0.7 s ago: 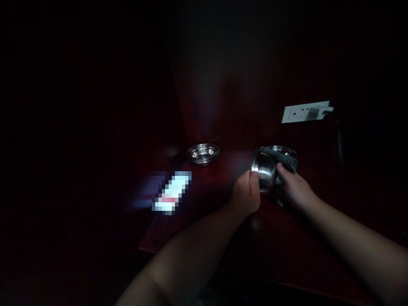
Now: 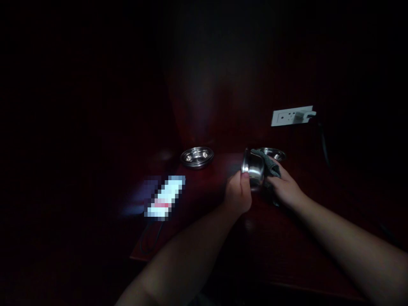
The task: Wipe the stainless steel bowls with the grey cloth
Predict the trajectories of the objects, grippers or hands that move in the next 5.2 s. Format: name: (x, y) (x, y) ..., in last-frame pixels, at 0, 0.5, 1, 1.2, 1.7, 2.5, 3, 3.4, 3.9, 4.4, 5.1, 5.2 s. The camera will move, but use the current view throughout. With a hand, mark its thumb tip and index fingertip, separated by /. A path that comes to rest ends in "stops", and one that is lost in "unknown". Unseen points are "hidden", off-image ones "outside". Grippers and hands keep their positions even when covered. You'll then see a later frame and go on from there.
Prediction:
stainless steel bowl: (253, 168) (249, 169) (246, 170) (243, 169) (238, 165) (250, 173) (251, 172) (246, 167) (245, 168) (240, 166) (243, 170) (244, 170)
grey cloth: (270, 170) (268, 172) (266, 174) (263, 175) (256, 172) (263, 165) (268, 168) (265, 174) (265, 175) (259, 173) (257, 167) (259, 166)
left hand: (245, 173)/(252, 181) (239, 172)/(248, 180) (237, 171)/(245, 178) (235, 169)/(244, 176) (234, 168)/(241, 167) (244, 173)/(251, 183) (243, 173)/(250, 184) (239, 171)/(247, 178) (237, 170)/(246, 176) (235, 169)/(243, 170) (238, 168)/(246, 173) (239, 169)/(247, 174)
right hand: (262, 175)/(261, 156) (260, 177)/(258, 156) (261, 179)/(256, 156) (259, 179)/(254, 158) (254, 184)/(251, 157) (261, 173)/(256, 153) (263, 166)/(258, 155) (260, 167)/(253, 160) (261, 167)/(253, 158) (257, 174)/(251, 158) (258, 179)/(250, 157) (259, 178)/(252, 156)

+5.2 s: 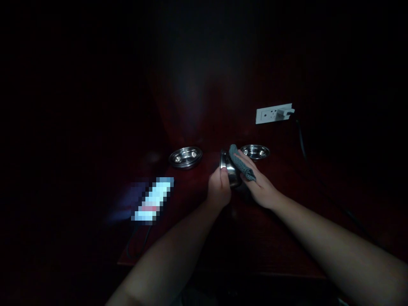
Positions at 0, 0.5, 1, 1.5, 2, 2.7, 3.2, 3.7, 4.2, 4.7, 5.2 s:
stainless steel bowl: (228, 169) (235, 172) stops
grey cloth: (241, 165) (247, 166) (251, 169) (251, 170) (252, 167) stops
left hand: (224, 168)/(232, 172) (228, 171)/(233, 181) stops
right hand: (242, 176)/(234, 155) (242, 168)/(239, 153) (243, 165)/(239, 156) (243, 166)/(239, 157) (245, 164)/(242, 157) (246, 164)/(242, 154) (246, 164)/(242, 153) (245, 165)/(242, 154) (245, 165)/(242, 154) (245, 166)/(243, 153) (248, 161)/(242, 158)

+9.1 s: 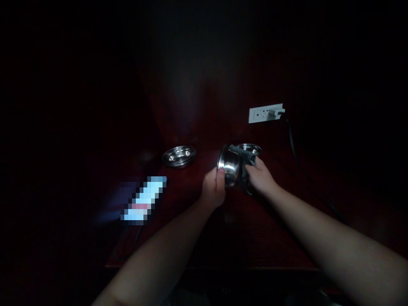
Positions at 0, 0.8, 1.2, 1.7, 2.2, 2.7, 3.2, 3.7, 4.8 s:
stainless steel bowl: (228, 166) (222, 163) (211, 160) (211, 156) (220, 166) (227, 168) (222, 163) (215, 152) (226, 156)
grey cloth: (245, 164) (240, 167) (234, 168) (232, 164) (231, 164) (241, 158) (242, 168) (233, 172) (241, 154)
left hand: (221, 168)/(227, 178) (213, 165)/(222, 171) (201, 160)/(213, 163) (214, 160)/(221, 158) (217, 163)/(226, 170) (219, 166)/(225, 180) (214, 167)/(225, 174) (217, 163)/(226, 159) (222, 163)/(230, 172)
right hand: (242, 164)/(237, 158) (239, 167)/(233, 153) (235, 170)/(228, 155) (235, 173)/(224, 159) (235, 176)/(224, 161) (241, 163)/(233, 149) (238, 167)/(234, 158) (232, 170)/(227, 155) (242, 166)/(237, 146)

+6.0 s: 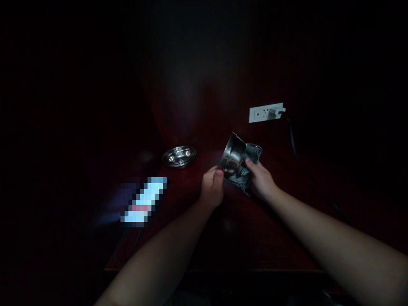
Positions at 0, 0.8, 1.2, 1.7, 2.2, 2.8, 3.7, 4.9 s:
stainless steel bowl: (233, 154) (228, 151) (224, 151) (215, 152) (220, 153) (231, 158) (227, 155) (227, 156)
grey cloth: (247, 167) (243, 166) (243, 167) (238, 162) (239, 156) (247, 150) (246, 154) (248, 154)
left hand: (220, 168)/(233, 171) (222, 167)/(234, 166) (233, 172)/(238, 161) (231, 171)/(235, 164) (223, 167)/(230, 170) (235, 173)/(244, 172) (239, 176)/(243, 167) (241, 176)/(246, 171)
right hand: (245, 158)/(241, 154) (243, 159)/(238, 152) (241, 162)/(235, 155) (240, 166)/(233, 154) (240, 169)/(231, 151) (242, 161)/(236, 151) (237, 167)/(238, 148) (240, 165)/(241, 143)

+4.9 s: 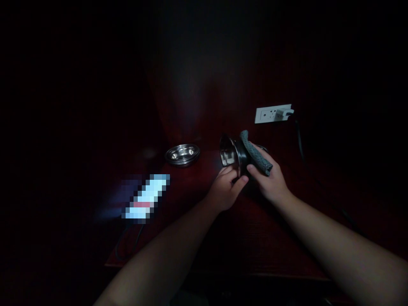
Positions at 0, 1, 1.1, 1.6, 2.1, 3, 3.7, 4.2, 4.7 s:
stainless steel bowl: (233, 156) (250, 158) (250, 158) (224, 154) (229, 155) (247, 159) (248, 160) stops
grey cloth: (256, 155) (269, 152) (269, 153) (250, 159) (252, 157) (266, 152) (268, 154) stops
left hand: (247, 177)/(252, 172) (240, 174)/(247, 180) (240, 175)/(250, 179) (237, 169)/(243, 160) (239, 177)/(242, 165) (237, 184)/(252, 177) (237, 185)/(254, 178) stops
right hand: (247, 166)/(249, 143) (267, 151)/(261, 149) (265, 150)/(260, 150) (249, 161)/(245, 161) (250, 164)/(244, 157) (264, 152)/(258, 152) stops

